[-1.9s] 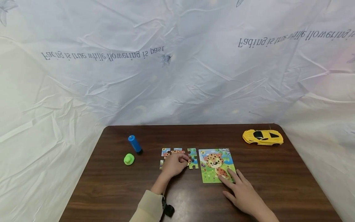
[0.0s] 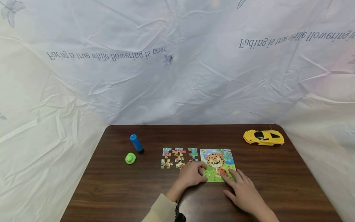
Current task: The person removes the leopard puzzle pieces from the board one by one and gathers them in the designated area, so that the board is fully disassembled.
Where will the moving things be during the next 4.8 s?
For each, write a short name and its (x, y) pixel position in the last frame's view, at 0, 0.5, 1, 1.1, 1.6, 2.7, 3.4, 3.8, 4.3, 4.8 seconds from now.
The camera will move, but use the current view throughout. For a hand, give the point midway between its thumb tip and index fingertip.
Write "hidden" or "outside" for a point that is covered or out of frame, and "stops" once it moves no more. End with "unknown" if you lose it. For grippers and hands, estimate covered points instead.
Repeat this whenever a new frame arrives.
green grass corner puzzle piece: (210, 176) (210, 176) (210, 175) (210, 175) (210, 174) (167, 175) (163, 178) (165, 181) (163, 179) (163, 179)
left hand: (209, 176) (209, 178) (210, 177) (209, 177) (208, 172) (165, 173) (161, 175) (171, 173) (196, 172) (217, 175)

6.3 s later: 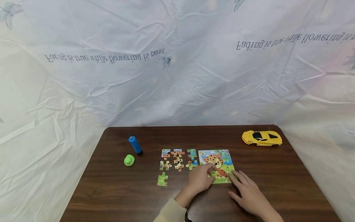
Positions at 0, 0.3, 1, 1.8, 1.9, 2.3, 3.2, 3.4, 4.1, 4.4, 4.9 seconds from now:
leopard body puzzle piece: (220, 175) (220, 175) (207, 170) (181, 176) (180, 176) stops
left hand: (218, 176) (217, 174) (203, 170) (178, 175) (177, 176) (176, 177) (198, 175) (206, 175) (225, 173) (227, 175) (227, 175)

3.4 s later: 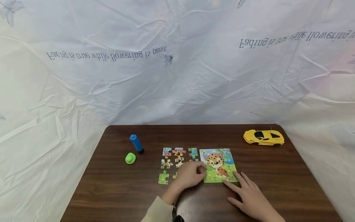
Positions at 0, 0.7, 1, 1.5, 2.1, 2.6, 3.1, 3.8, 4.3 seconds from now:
leopard tail corner puzzle piece: (231, 176) (231, 176) (231, 176) (232, 176) (232, 175) (231, 175) (231, 173) (205, 172) hidden
left hand: (208, 174) (226, 172) (228, 174) (228, 174) (226, 174) (228, 173) (229, 171) (203, 169) unknown

